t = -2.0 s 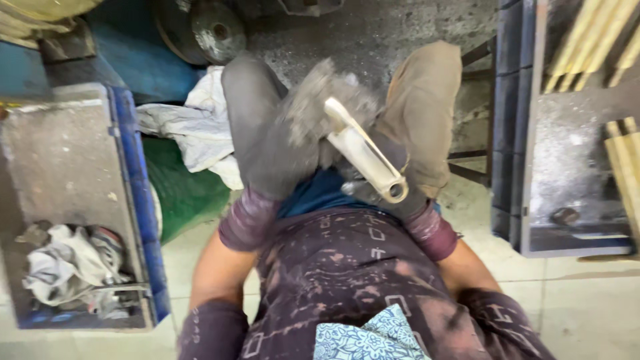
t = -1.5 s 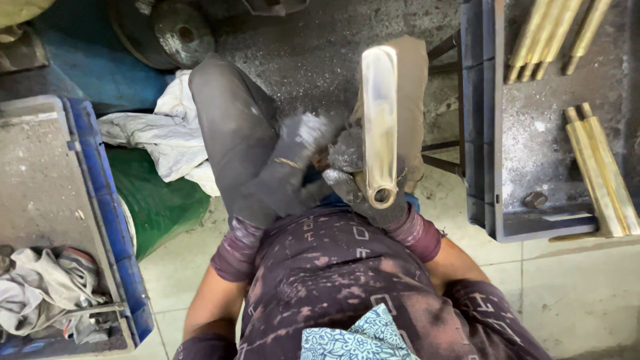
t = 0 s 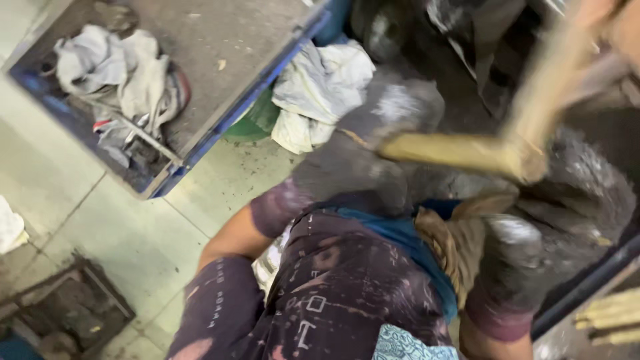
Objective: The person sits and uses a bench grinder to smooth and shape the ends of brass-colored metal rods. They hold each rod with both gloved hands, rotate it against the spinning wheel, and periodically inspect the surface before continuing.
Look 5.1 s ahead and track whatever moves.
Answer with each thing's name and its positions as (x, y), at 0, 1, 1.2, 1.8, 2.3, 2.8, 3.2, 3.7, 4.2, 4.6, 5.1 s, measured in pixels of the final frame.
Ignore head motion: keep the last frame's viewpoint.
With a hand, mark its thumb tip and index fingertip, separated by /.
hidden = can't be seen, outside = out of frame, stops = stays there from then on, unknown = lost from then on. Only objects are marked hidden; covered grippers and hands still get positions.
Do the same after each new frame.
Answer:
bent brass rod: (490, 152) outside stops
left hand: (408, 169)/(414, 116) (257, 41)/(243, 28) (255, 74)/(256, 62) (462, 264)/(496, 257) (451, 218)/(467, 204) (436, 229)/(453, 219) (424, 227)/(437, 221) (399, 210)/(407, 208) (471, 259)/(496, 259) (442, 285)/(460, 286) (507, 277)/(535, 252)
right hand: (517, 205)/(537, 191) (544, 261)/(536, 244) (587, 312)/(554, 267) (490, 319)/(528, 307) (429, 317)/(459, 308) (409, 337)/(421, 331) (388, 352)/(390, 347) (378, 354)/(370, 351) outside/(468, 358) (474, 305)/(481, 291) outside/(586, 286)

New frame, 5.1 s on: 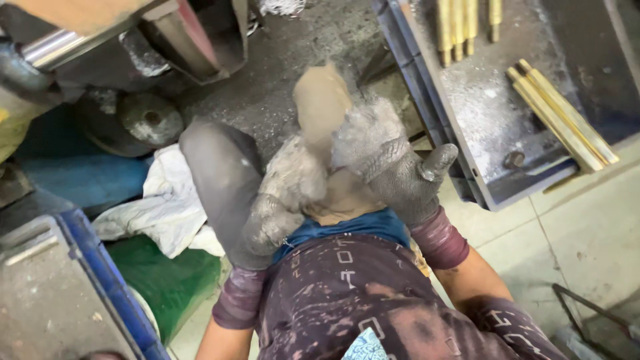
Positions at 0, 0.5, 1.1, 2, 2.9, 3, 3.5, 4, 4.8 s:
bent brass rod: (495, 16) (495, 16) (495, 16) (495, 16) outside outside outside (422, 95) (229, 210)
left hand: (308, 210)/(304, 165) (304, 192)/(308, 155) (305, 201)/(291, 193) (177, 209)/(198, 189) (200, 206)/(218, 182) (230, 206)/(219, 182) (247, 210)/(223, 192) (278, 209)/(269, 171) (222, 215)/(175, 209)
right hand: (460, 153)/(377, 111) (313, 185)/(299, 133) (296, 194)/(267, 138) outside outside outside unknown

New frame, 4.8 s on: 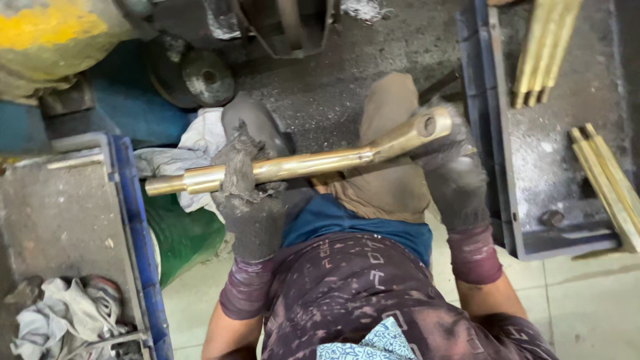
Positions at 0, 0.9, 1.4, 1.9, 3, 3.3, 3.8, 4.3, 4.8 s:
bent brass rod: (305, 165) (299, 194) (265, 193) (226, 106) (230, 108) (222, 99) (217, 95) (216, 94) (212, 91)
left hand: (275, 174)/(242, 154) (260, 231)/(256, 210) (257, 223)/(252, 202) (226, 136)/(224, 109) (247, 138)/(226, 106) (221, 103)/(226, 99) (214, 125)/(218, 98) (217, 109)/(218, 89) (221, 103)/(206, 85)
right hand: (448, 161)/(424, 132) (379, 177)/(362, 165) (328, 182)/(321, 164) (295, 117)/(296, 104) (284, 103)/(283, 112) (280, 101)/(283, 104) (274, 101)/(280, 101) (274, 101)/(272, 105) (281, 112)/(274, 110)

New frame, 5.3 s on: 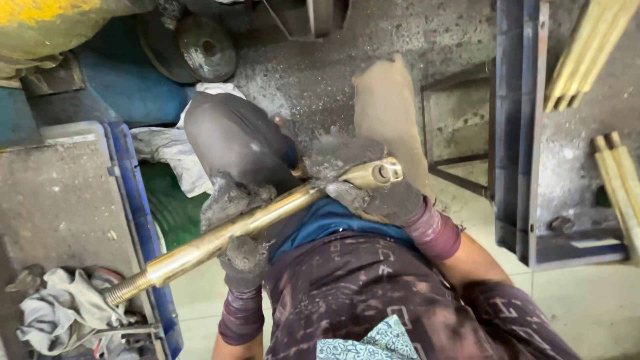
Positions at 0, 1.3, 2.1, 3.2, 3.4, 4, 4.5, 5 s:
bent brass rod: (265, 218) (232, 248) (241, 95) (288, 88) (292, 90) (301, 96) (286, 61) (242, 160)
left hand: (263, 237)/(246, 221) (316, 242)/(304, 215) (269, 119)/(250, 94) (282, 75)/(279, 56) (280, 74)/(273, 65) (280, 70)/(273, 68) (265, 28)/(258, 21) (285, 172)/(284, 146)
right hand: (336, 188)/(333, 160) (340, 140)/(328, 123) (323, 69)/(301, 67) (329, 71)/(307, 71) (349, 72)/(311, 74) (305, 108)/(318, 94) (305, 63)/(291, 66) (357, 138)/(342, 121)

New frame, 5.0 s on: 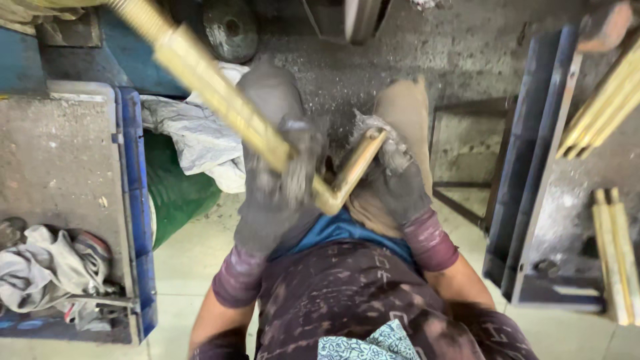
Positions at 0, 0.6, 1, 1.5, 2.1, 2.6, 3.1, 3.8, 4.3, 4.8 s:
bent brass rod: (265, 145) (290, 222) (301, 193) (288, 148) (282, 64) (302, 58) (289, 52) (303, 43) (291, 49) (290, 54)
orange-brown polishing compound bar: (605, 28) hidden hidden hidden (622, 32) (418, 81) (329, 61) (456, 53) outside (599, 27)
left hand: (309, 165)/(315, 138) (286, 232)/(280, 204) (320, 218)/(332, 188) (305, 165)/(330, 142) (303, 86)/(290, 93) (322, 76)/(317, 78) (316, 57)/(309, 68) (327, 53)/(307, 65) (318, 65)/(291, 67) (304, 79)/(298, 77)
right hand: (386, 144)/(372, 124) (406, 195)/(423, 171) (433, 185)/(439, 165) (542, 127)/(536, 116) (596, 26)/(608, 23) (414, 91)/(406, 79) (370, 64)/(349, 76) (442, 58)/(435, 65) outside outside/(635, 75)

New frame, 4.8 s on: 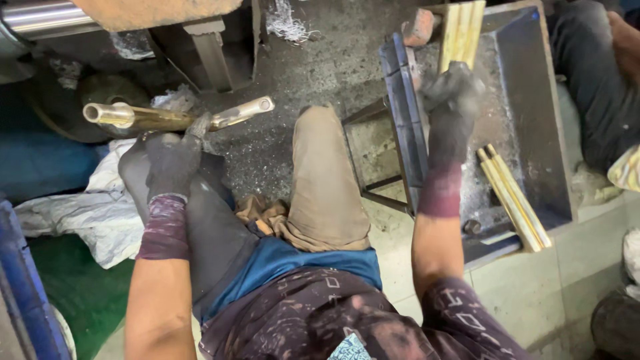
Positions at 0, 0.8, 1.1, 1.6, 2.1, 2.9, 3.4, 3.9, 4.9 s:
bent brass rod: (170, 120) (203, 246) (222, 260) (218, 266) (166, 164) (169, 105) (185, 112) (177, 112) (184, 121)
left hand: (192, 139)/(188, 138) (242, 238)/(237, 216) (249, 241)/(261, 223) (239, 221)/(255, 203) (194, 176)/(180, 146) (173, 116)/(170, 89) (181, 143)/(195, 125) (161, 108)/(174, 88) (172, 117)/(163, 88)
right hand: (470, 78)/(443, 72) (391, 191)/(334, 159) (337, 221)/(318, 205) (322, 206)/(304, 200) (274, 137)/(266, 133) (261, 115)/(260, 115) (240, 131)/(246, 117) (258, 133)/(262, 125) (252, 131)/(263, 121)

